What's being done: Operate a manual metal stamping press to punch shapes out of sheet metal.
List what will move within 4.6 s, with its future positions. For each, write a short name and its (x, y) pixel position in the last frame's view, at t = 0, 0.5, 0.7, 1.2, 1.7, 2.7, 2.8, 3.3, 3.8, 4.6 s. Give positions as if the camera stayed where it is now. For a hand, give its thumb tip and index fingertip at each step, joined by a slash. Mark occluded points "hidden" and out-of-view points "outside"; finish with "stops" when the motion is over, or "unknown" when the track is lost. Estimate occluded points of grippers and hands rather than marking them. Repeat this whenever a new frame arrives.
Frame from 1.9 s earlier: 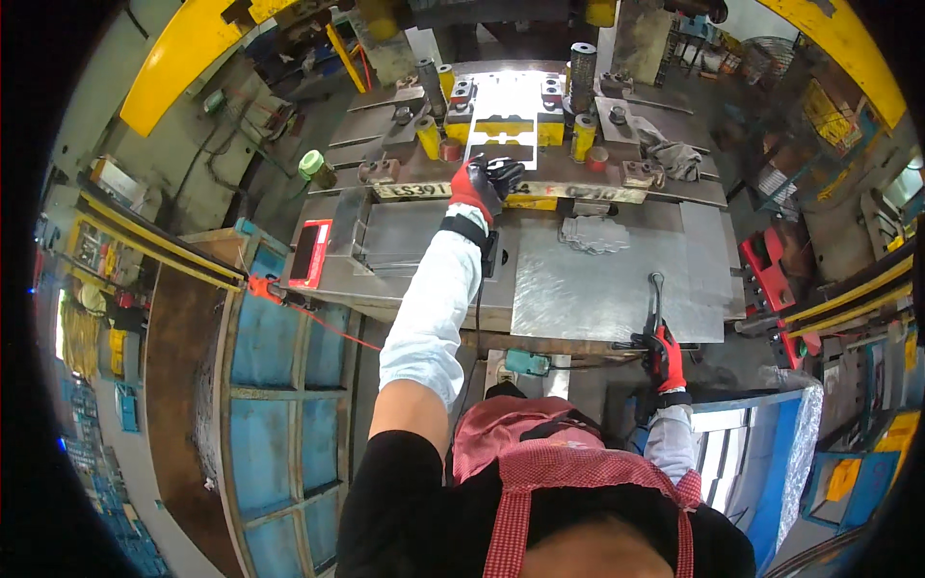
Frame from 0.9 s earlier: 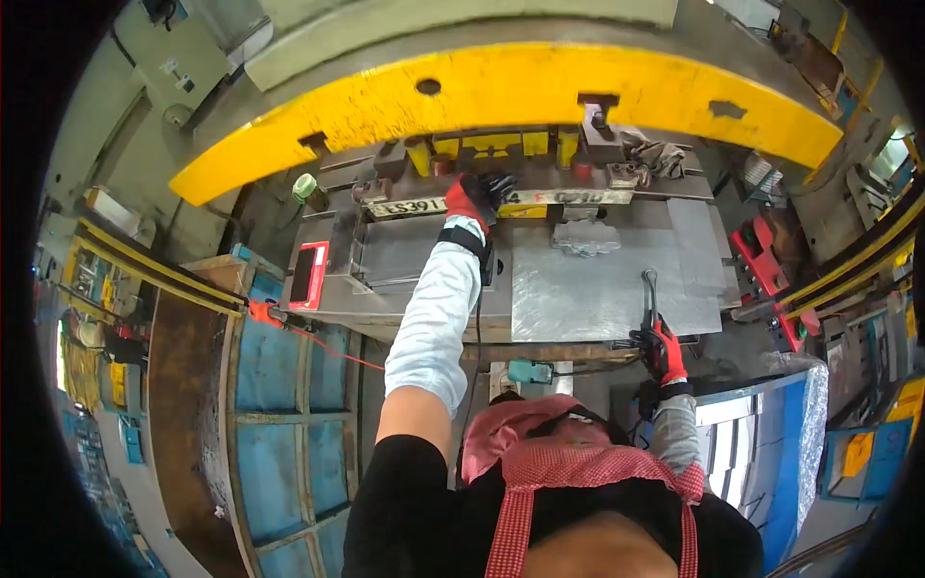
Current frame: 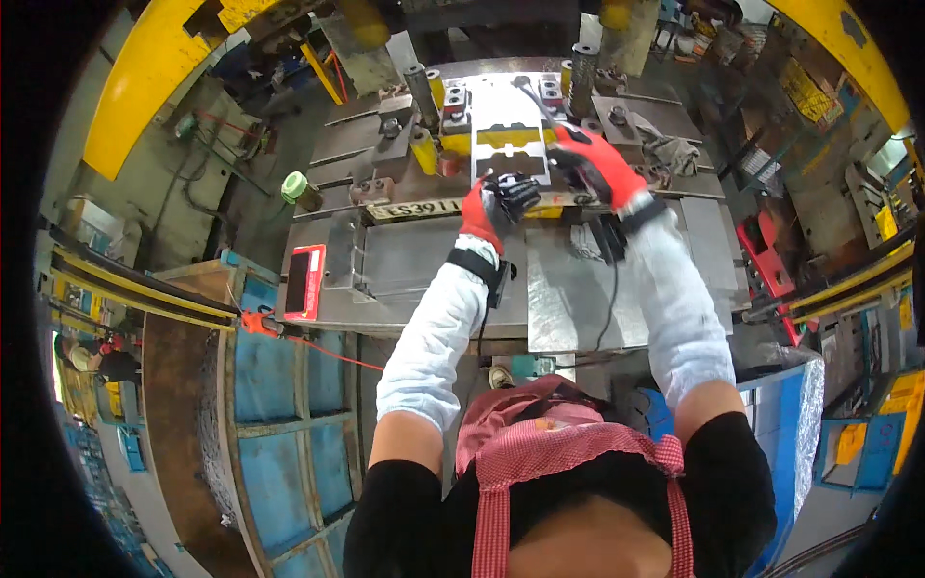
magnetic pickup tool with red handle: (543, 111) (649, 213) (639, 260) (651, 246) (512, 234) (512, 235) (521, 249) (584, 285) (550, 207) (648, 253)
rectangular metal sheet: (507, 127) (511, 137) (492, 178) (269, 401) hidden hidden hidden hidden hidden hidden
rectangular metal sheet: (415, 253) (415, 253) (415, 253) (415, 253) (415, 253) (422, 234) (430, 239) (459, 200) (512, 125) (518, 127)
notched stamped metal plate: (506, 90) (612, 164) (596, 232) (611, 237) stops
left hand: (488, 172)/(521, 172) (500, 191)/(509, 178) (465, 251)/(465, 243) (274, 471)/(274, 451) (427, 321)/(446, 311) (433, 259)/(452, 262) (435, 269)/(456, 263) (477, 268)/(483, 252) (481, 142)/(492, 137) (503, 165)/(522, 166)
right hand: (561, 147)/(548, 135) (660, 261)/(656, 236) (650, 292)/(647, 279) (653, 286)/(650, 275) (538, 259)/(531, 241) (546, 279)/(539, 242) (553, 291)/(548, 258) (614, 338)/(596, 298) (577, 260)/(575, 248) (655, 290)/(651, 284)

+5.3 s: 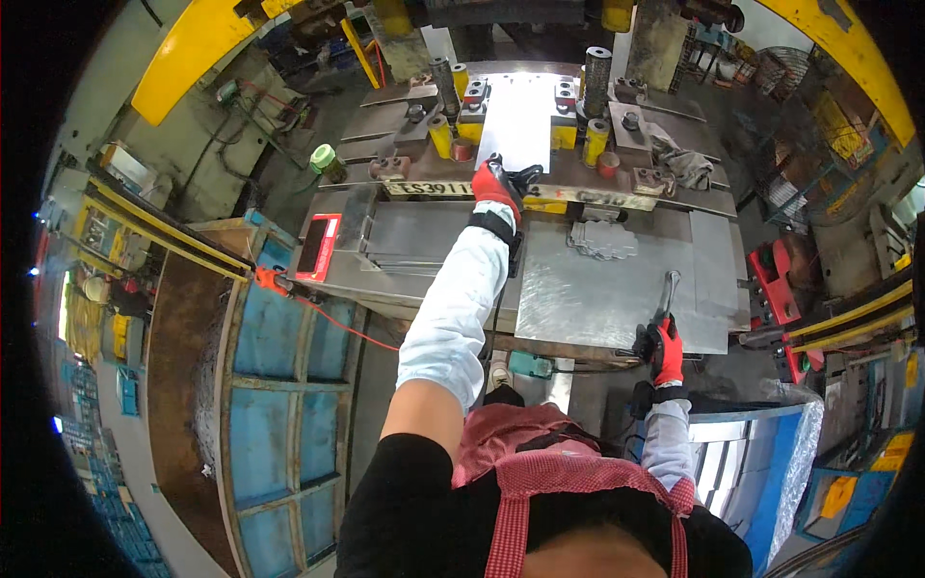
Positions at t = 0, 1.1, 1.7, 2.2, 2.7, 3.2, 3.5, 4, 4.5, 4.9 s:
magnetic pickup tool with red handle: (666, 305) (667, 303) (658, 301) (553, 110) (647, 250) (645, 271) (667, 299) stops
rectangular metal sheet: (517, 123) (519, 146) (502, 120) (518, 124) (511, 131) (517, 107) stops
notched stamped metal plate: hidden hidden hidden (519, 83) (617, 196) (603, 237) stops
left hand: (492, 150)/(509, 150) (519, 157)/(523, 151) (479, 150)/(495, 149) (499, 158)/(521, 158) (494, 162)/(515, 162) (501, 128)/(520, 123) (484, 150)/(501, 147) (451, 312)/(446, 288) (454, 306)/(449, 284) (453, 305)/(450, 282)
right hand: (655, 326)/(658, 318) (654, 323)/(658, 319) (644, 325)/(648, 326) (559, 146)/(558, 132) (645, 292)/(652, 268) (639, 308)/(641, 307) (658, 325)/(658, 324) (653, 325)/(654, 317) stops

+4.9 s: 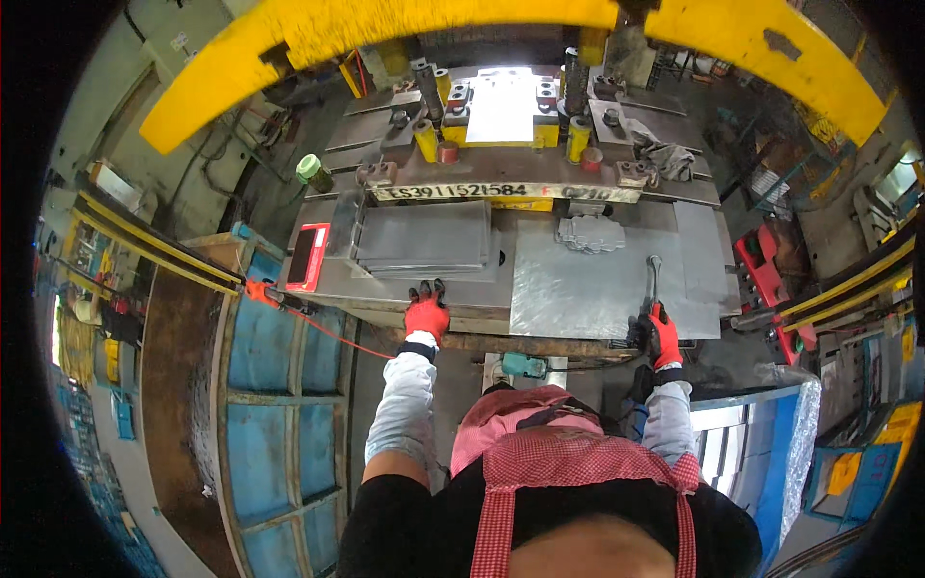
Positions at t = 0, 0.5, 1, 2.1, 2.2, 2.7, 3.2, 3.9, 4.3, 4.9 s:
magnetic pickup tool with red handle: (655, 290) (649, 287) (650, 286) (544, 116) (549, 115) (616, 287) (622, 293) (635, 249) (639, 248) (524, 258)
rectangular metal sheet: (502, 105) (502, 105) (502, 105) (502, 105) (502, 105) (502, 105) (502, 105) (496, 106) (479, 152) (480, 247)
notched stamped metal plate: hidden hidden (501, 115) (507, 101) (509, 93) (570, 241) (577, 248) (588, 232) stops
left hand: (444, 308)/(440, 286) (443, 309)/(436, 284) (439, 311)/(434, 288) (444, 309)/(441, 285) (443, 310)/(440, 286) (516, 264)/(527, 242) (533, 215)/(539, 212) (492, 133)/(507, 134) (402, 176)/(401, 167) (424, 153)/(456, 156)
right hand: (646, 313)/(646, 305) (643, 312)/(645, 311) (642, 312)/(642, 306) (550, 141)/(546, 137) (559, 156)/(554, 147) (620, 353)/(628, 307) (628, 353)/(636, 309) (630, 291)/(630, 284) (630, 304)/(648, 261) (567, 310)/(558, 266)

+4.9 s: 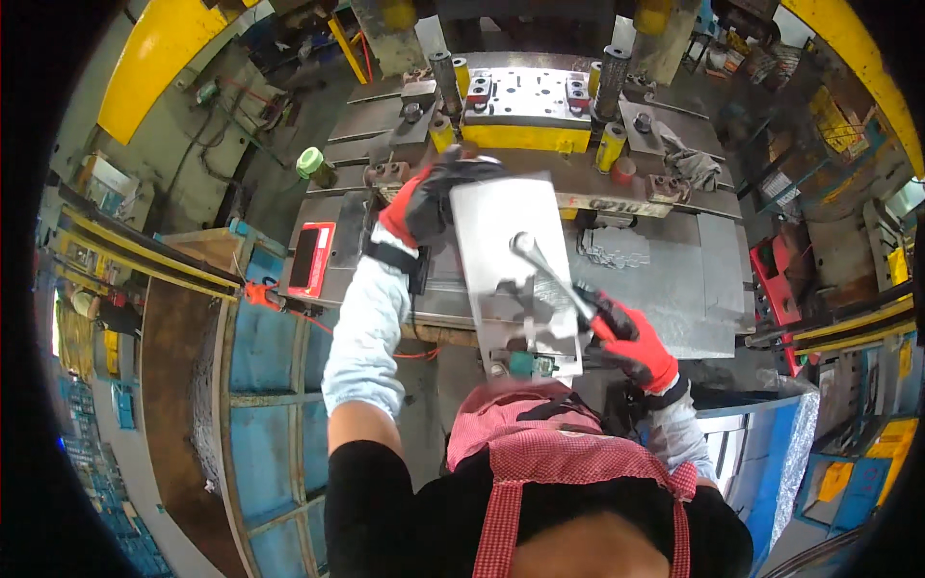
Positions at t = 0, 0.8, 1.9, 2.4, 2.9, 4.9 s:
magnetic pickup tool with red handle: (559, 283) (591, 128) (678, 313) (678, 313) (677, 311) (659, 278)
rectangular metal sheet: (516, 275) (535, 122) (533, 123) (533, 124) (530, 147) (354, 354)
left hand: (452, 158)/(488, 164) (507, 167)/(538, 170) (500, 162)/(519, 162) (498, 159)/(525, 165) (498, 160)/(519, 155) (339, 429)/(340, 418)
right hand: (602, 344)/(594, 293) (604, 167)/(599, 152) (669, 336)/(671, 332) (669, 338)/(670, 331) (671, 334)/(670, 328) (673, 296)/(669, 293)

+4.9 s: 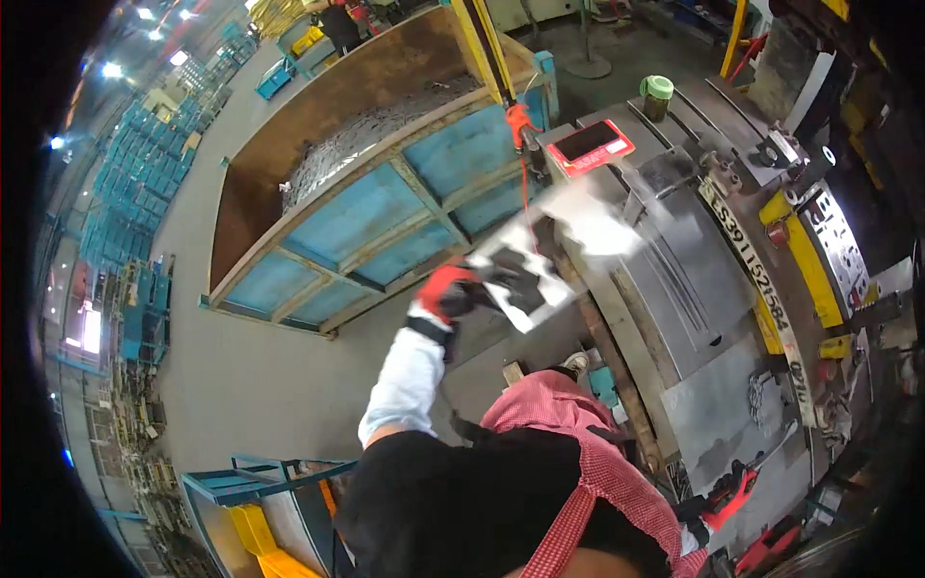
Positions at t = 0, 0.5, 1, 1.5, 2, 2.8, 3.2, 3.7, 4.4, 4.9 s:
magnetic pickup tool with red handle: (756, 445) (749, 326) (759, 312) (761, 412) (811, 362) (767, 460) (729, 485) (729, 487) (728, 486) (793, 426)
rectangular metal sheet: (685, 264) (685, 264) (714, 249) (806, 283) (837, 272) (826, 267) (826, 264) (828, 266) (814, 271) (826, 262)
left hand: (473, 279)/(482, 273) (568, 203)/(585, 208) (688, 267)/(704, 275) (754, 284)/(761, 280) (799, 255)/(806, 264) (794, 265)/(799, 280) (790, 262)/(796, 272) (794, 261)/(798, 277) stops
right hand: (748, 467)/(747, 462) (731, 370)/(746, 344) (749, 361)/(763, 336) (729, 461)/(754, 428) (790, 402)/(790, 402) (742, 479)/(739, 478) (709, 496)/(713, 488) (711, 498)/(713, 489) (705, 495)/(703, 490) (758, 453)/(783, 438)

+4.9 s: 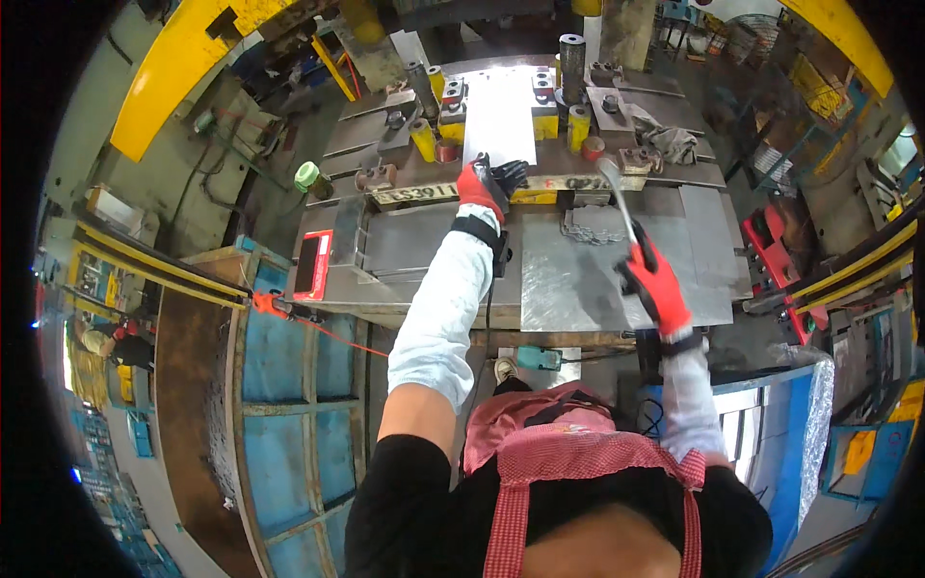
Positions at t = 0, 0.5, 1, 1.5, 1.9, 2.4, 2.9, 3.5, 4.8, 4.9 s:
magnetic pickup tool with red handle: (624, 215) (556, 104) (626, 257) (674, 284) (666, 285) (665, 284) (665, 284) (665, 283) (638, 256) (653, 245)
rectangular metal sheet: (500, 116) (498, 126) (501, 99) (502, 97) (502, 97) (502, 97) (502, 97) (502, 97) (494, 111) (462, 139)
notched stamped metal plate: hidden (524, 67) (600, 224) (602, 223) (602, 223) (602, 223) (602, 223) (602, 223) hidden hidden
left hand: (476, 152)/(502, 156) (485, 163)/(514, 170) (485, 124)/(508, 125) (471, 258)/(469, 252) (476, 302)/(466, 277) (473, 307)/(463, 288) (472, 306)/(466, 286) (471, 305)/(464, 286) (480, 140)/(479, 133) (441, 133)/(439, 127)
right hand: (627, 263)/(632, 229) (563, 139)/(560, 128) (632, 290)/(634, 292) (668, 310)/(668, 313) (659, 315)/(661, 313) (659, 312)/(660, 310) (660, 313)/(661, 310) (661, 309)/(661, 309) (644, 279)/(641, 278) (656, 279)/(653, 275)

